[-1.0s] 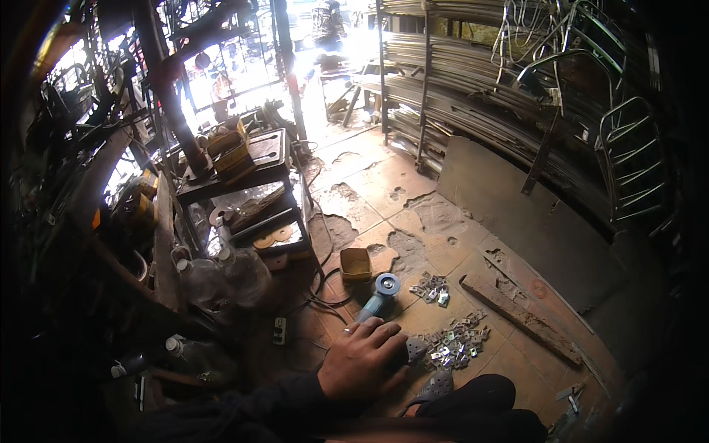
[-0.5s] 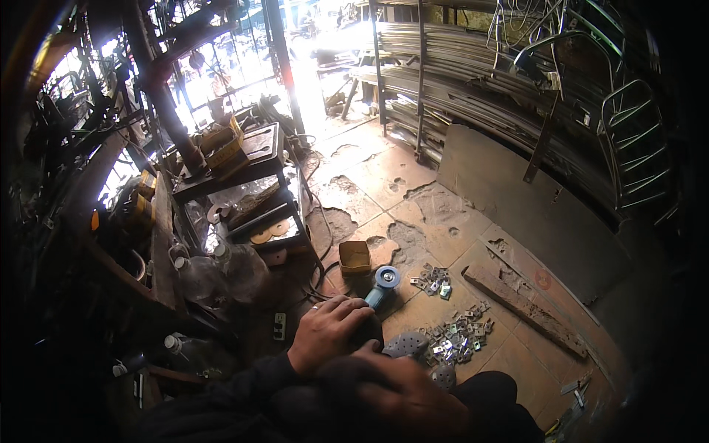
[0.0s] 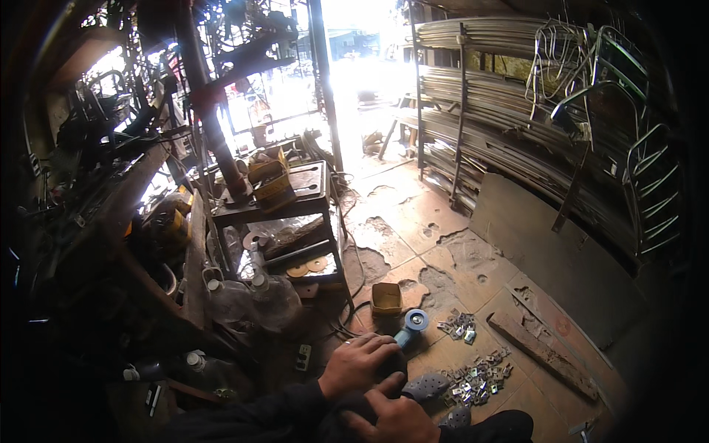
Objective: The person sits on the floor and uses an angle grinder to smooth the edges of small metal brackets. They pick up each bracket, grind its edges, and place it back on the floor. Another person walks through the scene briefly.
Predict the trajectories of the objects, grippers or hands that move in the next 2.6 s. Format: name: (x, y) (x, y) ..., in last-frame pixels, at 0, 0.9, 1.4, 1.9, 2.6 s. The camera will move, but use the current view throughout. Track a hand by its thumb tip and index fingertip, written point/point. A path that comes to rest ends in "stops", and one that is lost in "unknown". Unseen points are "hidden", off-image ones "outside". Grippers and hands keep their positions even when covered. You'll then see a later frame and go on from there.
left hand: (400, 374)/(397, 346) (409, 381)/(405, 352) (424, 390)/(418, 364) (419, 389)/(416, 361) (420, 381)/(418, 353)
right hand: (345, 414)/(367, 403) (390, 442)/(399, 437) (444, 415)/(440, 396) (477, 381)/(485, 364) (484, 423)/(493, 415)

